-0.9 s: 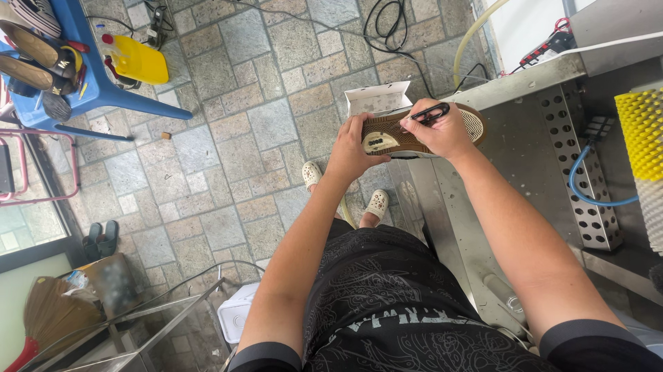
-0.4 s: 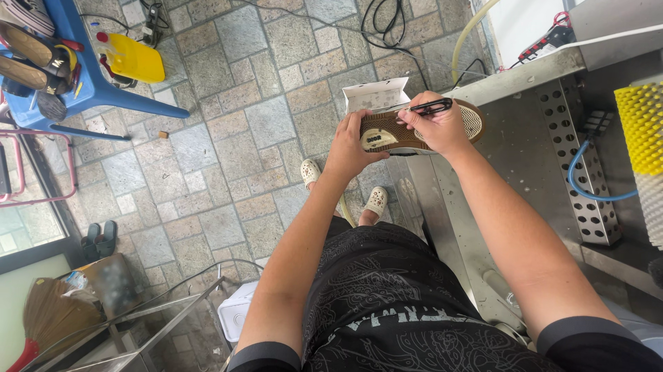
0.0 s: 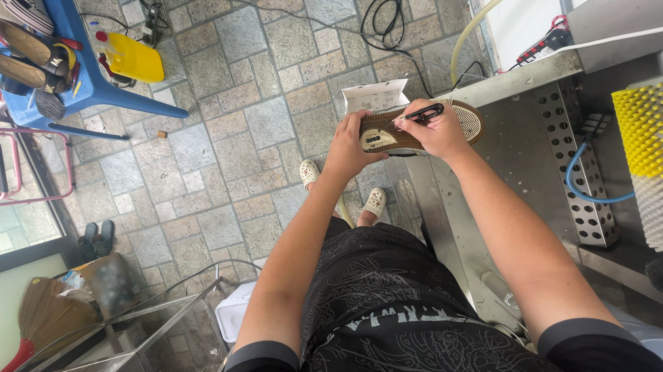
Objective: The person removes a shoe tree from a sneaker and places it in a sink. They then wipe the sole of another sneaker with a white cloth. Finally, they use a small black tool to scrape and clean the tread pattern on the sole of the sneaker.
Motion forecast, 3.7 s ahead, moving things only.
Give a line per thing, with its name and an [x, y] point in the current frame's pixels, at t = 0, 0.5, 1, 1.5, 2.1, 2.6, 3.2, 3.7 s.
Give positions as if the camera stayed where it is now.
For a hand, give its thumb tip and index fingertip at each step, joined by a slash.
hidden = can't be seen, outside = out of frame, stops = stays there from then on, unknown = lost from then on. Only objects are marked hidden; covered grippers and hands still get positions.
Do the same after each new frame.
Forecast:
small black scraping tool: [421, 114] [430, 105] [414, 99] [404, 96] [405, 96] [409, 90] [404, 91] [409, 88]
right hand: [399, 123]/[403, 123] [404, 115]/[410, 116] [395, 112]/[406, 106] [393, 110]/[394, 104] [392, 110]/[394, 102] [394, 105]/[401, 96] [394, 106]/[397, 98] [396, 104]/[403, 94]

